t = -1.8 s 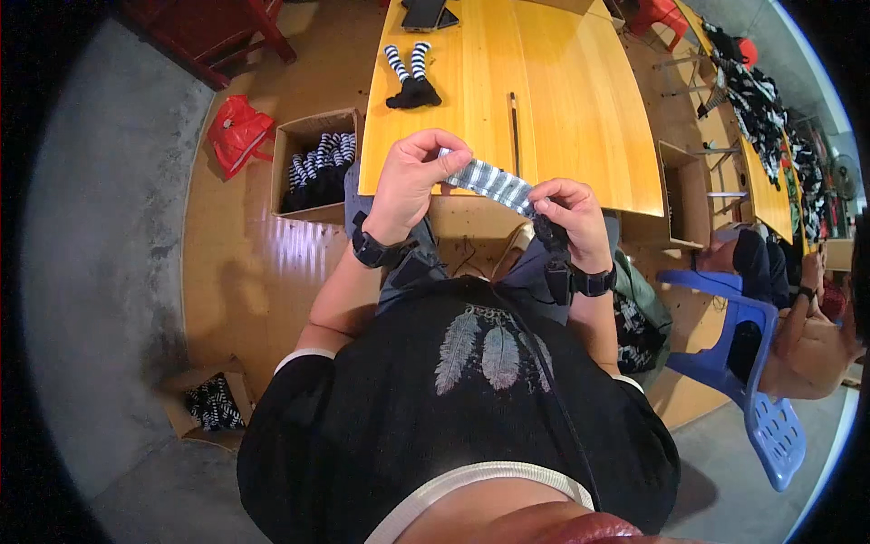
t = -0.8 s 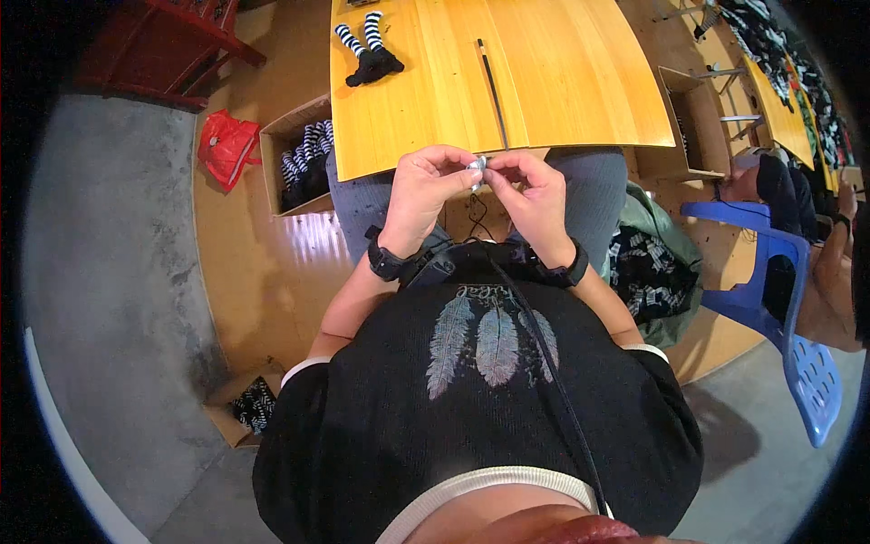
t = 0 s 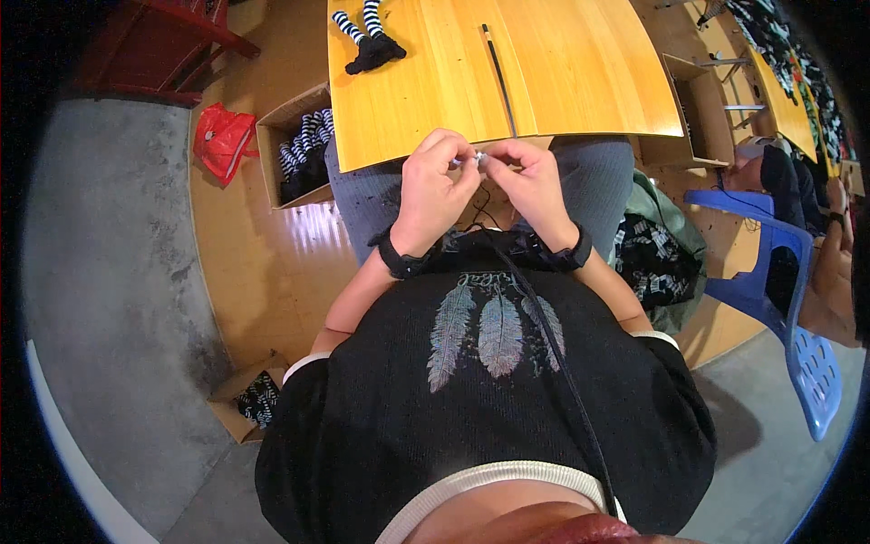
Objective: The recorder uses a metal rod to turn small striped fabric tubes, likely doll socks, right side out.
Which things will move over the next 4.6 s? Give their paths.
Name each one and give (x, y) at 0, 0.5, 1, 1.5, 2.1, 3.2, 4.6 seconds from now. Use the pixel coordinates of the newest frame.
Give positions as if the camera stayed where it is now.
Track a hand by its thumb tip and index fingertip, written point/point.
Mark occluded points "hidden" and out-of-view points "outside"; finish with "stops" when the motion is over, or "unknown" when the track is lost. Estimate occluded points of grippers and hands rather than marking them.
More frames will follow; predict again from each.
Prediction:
right hand: (483, 164)/(482, 159) (487, 159)/(486, 158) (487, 164)/(487, 159) (485, 166)/(485, 150) (495, 155)/(494, 148) (498, 151)/(499, 139) (493, 172)/(482, 148)

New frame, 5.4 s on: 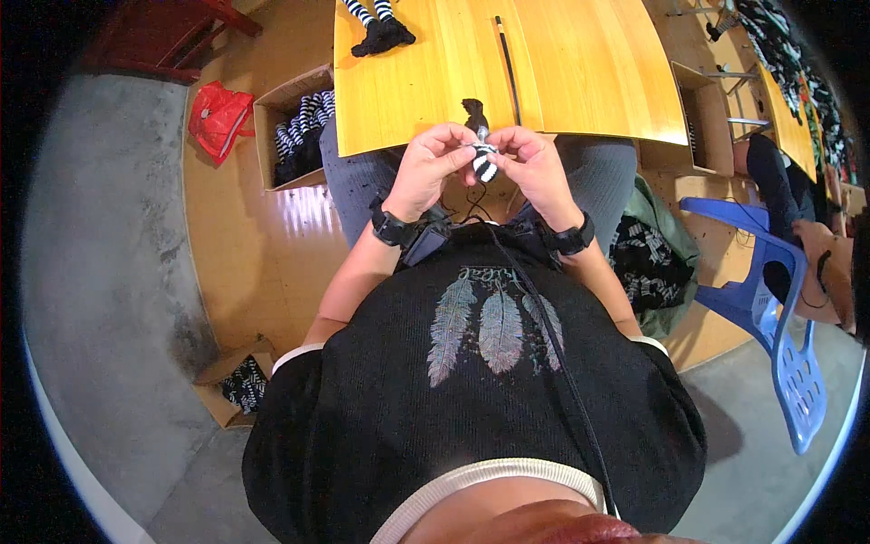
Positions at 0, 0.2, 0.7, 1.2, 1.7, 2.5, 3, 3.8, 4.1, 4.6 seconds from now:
black-and-white striped doll sock: (481, 150) (481, 144) (476, 160) (476, 145) (480, 141) (479, 144) (472, 148) (469, 140) (477, 139) (500, 147)
left hand: (472, 147)/(473, 142) (471, 141)/(474, 140) (471, 135)/(471, 138) (469, 125)/(470, 128) (466, 125)/(466, 126) (460, 121)/(464, 122) (466, 121)/(469, 125) (449, 115)/(458, 114) (466, 125)/(475, 120) (479, 141)/(479, 126)
right hand: (490, 157)/(488, 142) (489, 155)/(493, 149) (490, 154)/(502, 160) (492, 143)/(501, 146) (488, 135)/(497, 137) (491, 135)/(492, 134) (497, 135)/(498, 140) (484, 149)/(483, 128) (485, 148)/(492, 118) (511, 132)/(523, 125)

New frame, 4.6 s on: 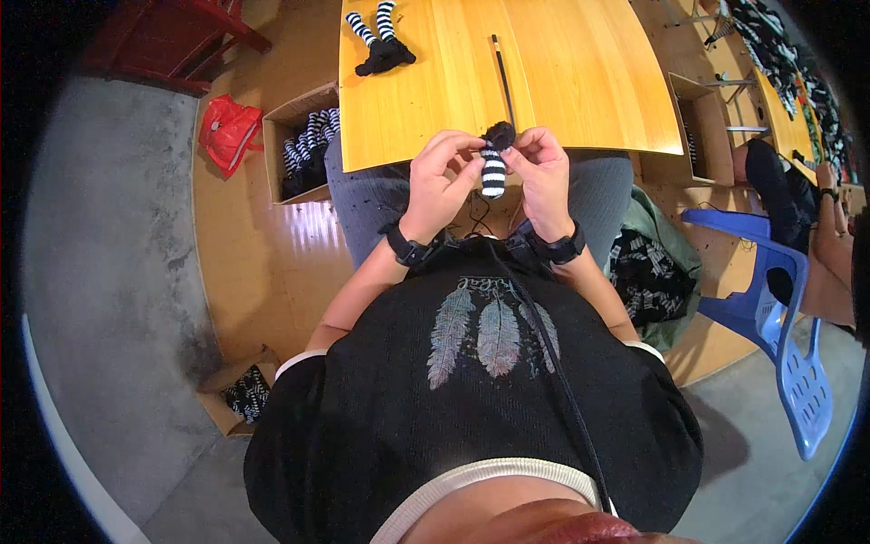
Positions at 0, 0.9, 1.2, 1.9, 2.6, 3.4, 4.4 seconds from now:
black-and-white striped doll sock: (495, 163) (472, 161) (484, 155) (494, 181) (485, 174) (440, 146) (411, 92)
thin dark metal rod: (506, 86) (506, 86) (506, 86) (506, 86) (506, 86) (506, 86) (464, 153)
left hand: (475, 158)/(475, 144) (468, 152)/(465, 149) (469, 152)/(470, 150) (480, 158)/(478, 159) (464, 151)/(464, 150) (445, 126)/(450, 119) (376, 59)/(399, 67)
right hand: (505, 149)/(518, 141) (490, 161)/(487, 148) (498, 152)/(503, 155) (503, 154)/(498, 160) (503, 149)/(508, 155) (478, 163)/(467, 144) (516, 201)/(509, 203)

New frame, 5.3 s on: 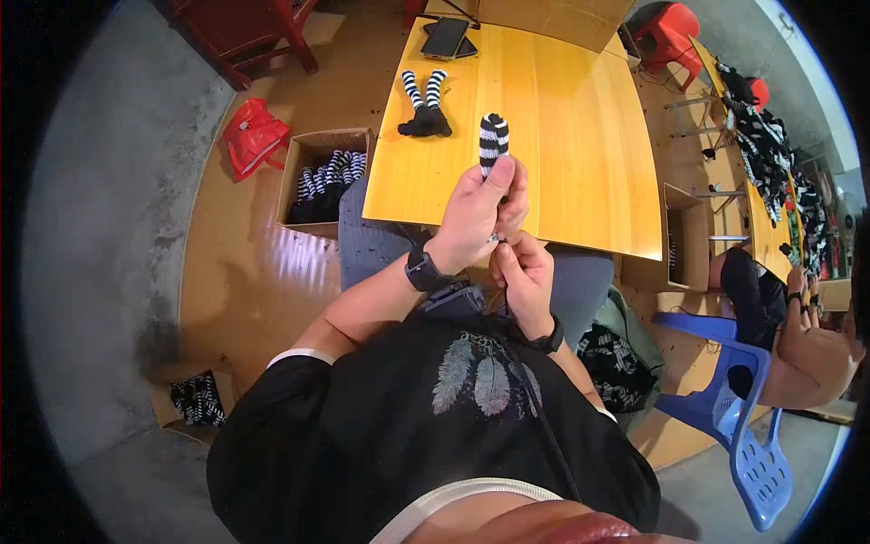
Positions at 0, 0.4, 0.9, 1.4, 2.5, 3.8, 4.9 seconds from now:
black-and-white striped doll sock: (493, 156) (470, 192) (484, 187) (478, 179) (495, 198) (505, 190) (507, 204)
left hand: (498, 156)/(517, 186) (468, 133)/(477, 147) (457, 108)/(488, 139) (442, 104)/(484, 138) (503, 172)/(515, 203) (509, 156)/(519, 197) (533, 203)/(529, 242)
right hand: (505, 246)/(493, 246) (498, 252)/(489, 249) (508, 259)/(498, 254) (508, 262)/(500, 258) (506, 256)/(498, 245) (522, 259)/(514, 269) (514, 268)/(505, 269)

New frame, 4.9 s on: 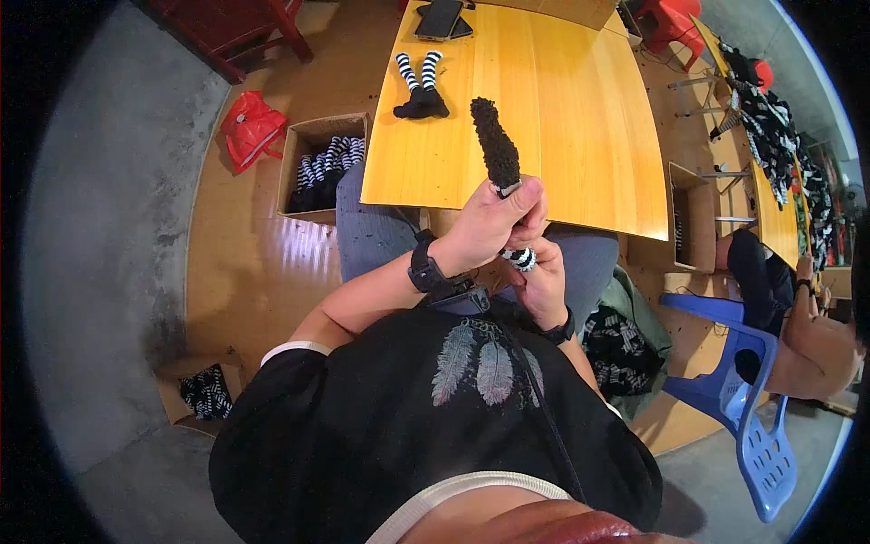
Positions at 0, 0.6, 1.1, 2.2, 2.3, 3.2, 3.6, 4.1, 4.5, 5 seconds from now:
black-and-white striped doll sock: (506, 184) (482, 169) (498, 156) (566, 153) (569, 155) (517, 152) (489, 165) (499, 178) (509, 163) (495, 214)
thin dark metal rod: hidden (522, 241) (524, 233) (567, 217) (568, 219) (546, 224) (539, 229) (546, 241) (553, 252) (562, 267)
smartphone: (438, 18) (438, 18) (438, 18) (432, 16) (431, 16) (452, 33) stops
left hand: (532, 181)/(529, 222) (445, 101)/(484, 115) (459, 106)/(498, 96) (447, 25)/(411, 16) (446, 26)/(411, 19) (504, 120)/(502, 104) (476, 129)/(478, 128) (491, 148)/(492, 143) (483, 123)/(483, 114) (479, 203)/(482, 186)
right hand: (516, 249)/(507, 250) (524, 238)/(524, 240) (524, 242)/(523, 244) (566, 224)/(558, 225) (567, 225)/(559, 226) (548, 226)/(544, 225) (537, 234)/(540, 232) (534, 233)/(535, 234) (549, 241)/(547, 237) (561, 273)/(563, 266)

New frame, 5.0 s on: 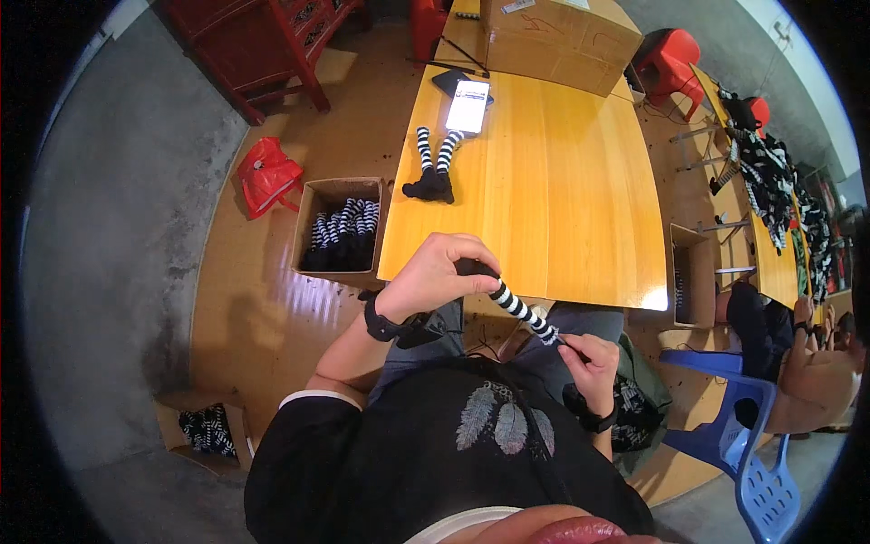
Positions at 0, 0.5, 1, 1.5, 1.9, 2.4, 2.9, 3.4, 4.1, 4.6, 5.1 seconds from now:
black-and-white striped doll sock: (506, 296) (487, 276) (483, 280) (488, 278) (491, 293) (493, 290) (518, 289) (530, 287) (512, 266) (506, 264) (511, 302)
thin dark metal rod: (565, 343) (544, 334) (537, 334) (544, 333) (556, 341) (558, 338) hidden hidden (568, 326) (580, 319) (583, 333)
left hand: (492, 290)/(495, 273) (471, 270)/(471, 256) (466, 265)/(466, 250) (468, 274)/(469, 261) (473, 295)/(477, 276) (476, 288)/(480, 272) (505, 284)/(506, 272) (522, 286)/(512, 302) (480, 257)/(486, 267) (465, 267)/(478, 240) (487, 292)/(483, 276)
right hand: (564, 347)/(566, 342) (550, 343)/(551, 336) (542, 339)/(540, 337) (552, 342)/(549, 337) (562, 346)/(560, 344) (566, 346)/(564, 344) (558, 337)/(554, 337) (553, 325)/(551, 329) (575, 333)/(575, 327) (584, 330)/(587, 324) (584, 339)/(587, 333)

